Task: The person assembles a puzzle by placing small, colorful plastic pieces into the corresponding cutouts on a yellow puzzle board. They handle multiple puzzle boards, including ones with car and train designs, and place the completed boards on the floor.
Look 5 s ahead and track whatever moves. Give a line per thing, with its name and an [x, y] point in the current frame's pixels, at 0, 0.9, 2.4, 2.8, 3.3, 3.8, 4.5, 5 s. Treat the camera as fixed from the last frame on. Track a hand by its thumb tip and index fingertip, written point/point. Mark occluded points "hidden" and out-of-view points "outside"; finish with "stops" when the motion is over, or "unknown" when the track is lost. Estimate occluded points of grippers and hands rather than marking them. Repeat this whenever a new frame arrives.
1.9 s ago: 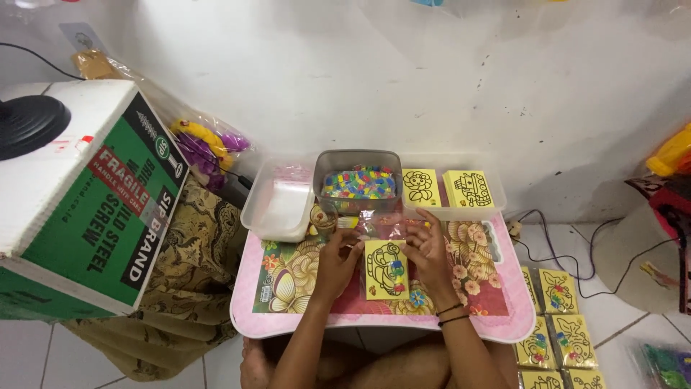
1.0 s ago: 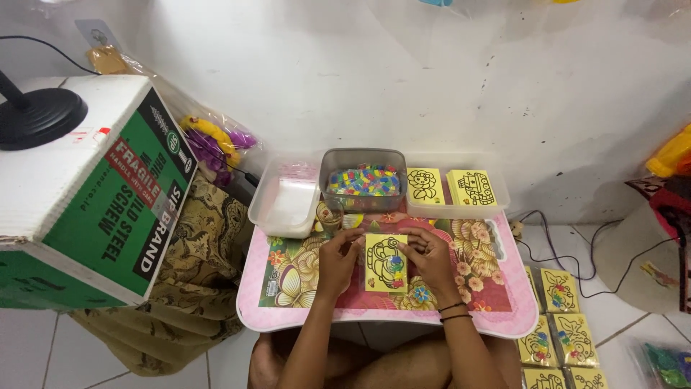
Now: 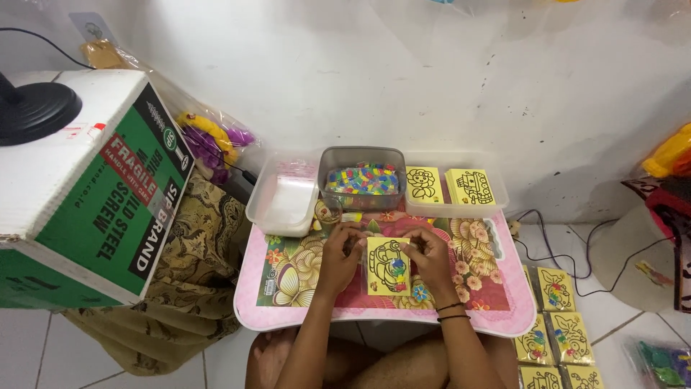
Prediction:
left hand: [364, 238]/[366, 238] [356, 237]/[361, 231] [382, 255]/[380, 252] [379, 253]/[382, 250] [381, 254]/[380, 234] [382, 258]/[380, 234] [385, 255]/[375, 226] [378, 256]/[374, 235]
right hand: [401, 244]/[402, 240] [401, 242]/[399, 234] [403, 239]/[405, 230] [386, 264]/[388, 241] stops

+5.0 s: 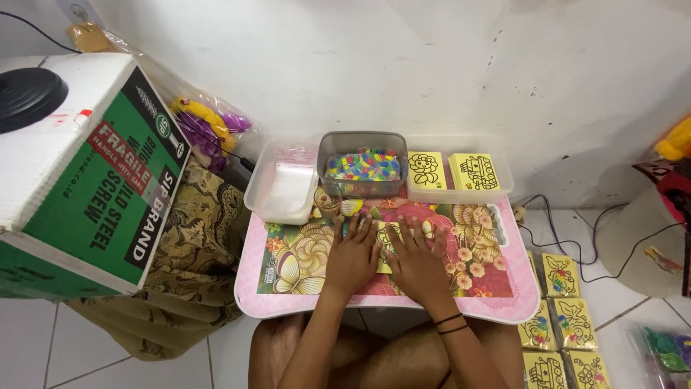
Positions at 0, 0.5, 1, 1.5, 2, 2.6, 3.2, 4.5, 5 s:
yellow car picture card in clear sleeve with colorful pieces: [387, 247] [386, 249] [388, 247] [392, 249] [413, 239] [498, 267] [642, 341] [542, 258] [525, 250]
right hand: [387, 253]/[388, 228] [388, 253]/[388, 228] [387, 251]/[387, 231] [397, 244]/[411, 225] [424, 240]/[443, 215] [504, 260]/[499, 250] [644, 348]/[647, 338] [536, 271]/[540, 250] [516, 265]/[511, 247]

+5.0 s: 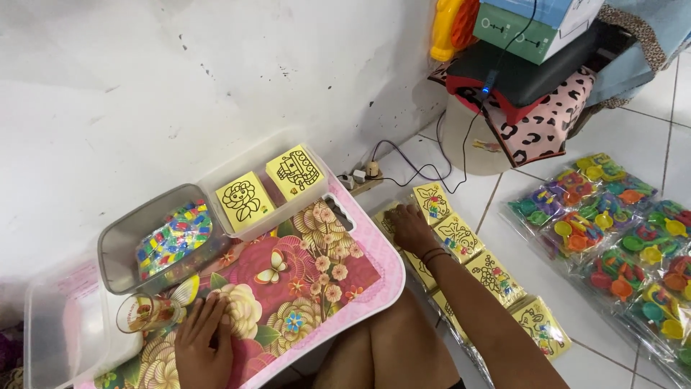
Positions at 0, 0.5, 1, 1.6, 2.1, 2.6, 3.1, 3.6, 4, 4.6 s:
yellow car picture card in clear sleeve with colorful pieces: [389, 220] [387, 220] [406, 233] stops
left hand: [227, 321]/[225, 301] [229, 320]/[225, 303] [229, 320]/[226, 302] [230, 321]/[227, 302] [231, 321]/[227, 300] [233, 321]/[229, 302] [224, 323]/[221, 304] [227, 329]/[226, 308] [230, 331]/[227, 320] [103, 364]/[104, 354]
right hand: [398, 228]/[387, 213] [385, 231]/[388, 213] [423, 216]/[417, 198] [430, 216]/[431, 194] [454, 223]/[442, 194] [432, 216]/[427, 199] [355, 213]/[356, 181] [238, 320]/[236, 285] [245, 319]/[245, 284] [250, 313]/[249, 283]

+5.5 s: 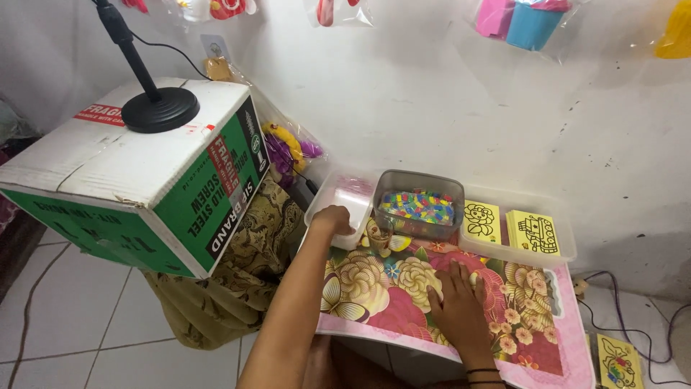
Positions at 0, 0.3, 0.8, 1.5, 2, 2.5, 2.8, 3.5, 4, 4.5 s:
clear plastic sleeve: [348, 211] [347, 210] [404, 230] [462, 292] [451, 282] [450, 274] [453, 282] [450, 279] [451, 284] [456, 276]
left hand: [349, 233]/[341, 225] [348, 218]/[346, 217] [401, 210]/[393, 212] [451, 297]/[451, 278] [436, 290]/[438, 267] [430, 279]/[427, 256] [434, 282]/[434, 269] [430, 276]/[423, 263] stops
right hand: [431, 291]/[439, 273] [430, 293]/[442, 273] [445, 286]/[455, 274] [477, 284]/[478, 282] [479, 281]/[486, 281] [488, 281]/[488, 284] [502, 281]/[490, 285] [486, 286]/[483, 276] [489, 290]/[478, 270] [500, 287]/[500, 257]

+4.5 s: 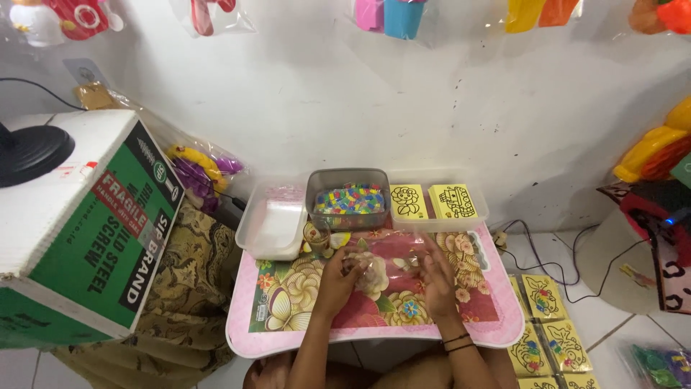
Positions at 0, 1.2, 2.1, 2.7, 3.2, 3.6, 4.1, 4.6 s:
yellow tank picture card: [452, 202] [447, 200] [452, 244] [436, 246] [430, 255] [432, 256] [442, 254] [436, 258]
right hand: [426, 258]/[423, 231] [444, 212]/[450, 194] [450, 251]/[468, 232] [448, 250]/[469, 236] [444, 252]/[460, 235] [448, 249]/[461, 236] [458, 246]/[469, 235] [452, 249]/[461, 236]

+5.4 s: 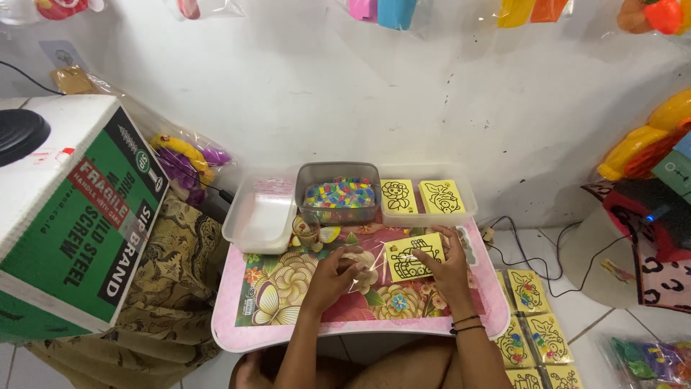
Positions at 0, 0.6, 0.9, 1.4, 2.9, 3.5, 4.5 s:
yellow tank picture card: [415, 257] [399, 259] [388, 259] [384, 263] [367, 259] [358, 255] [356, 264]
clear plastic sleeve: [382, 265] [390, 261] [390, 259] [387, 263] [378, 259] [370, 255] [359, 265]
left hand: [359, 266]/[363, 251] [357, 262]/[366, 259] [357, 263]/[363, 263] [353, 258]/[359, 259] [352, 257]/[352, 243] [345, 253]/[346, 234] [336, 259]/[338, 237]
right hand: [416, 252]/[438, 223] [418, 249]/[420, 243] [417, 250]/[418, 239] [414, 259]/[413, 244] [417, 251]/[410, 255] [437, 215]/[431, 217] [309, 234]/[309, 231]

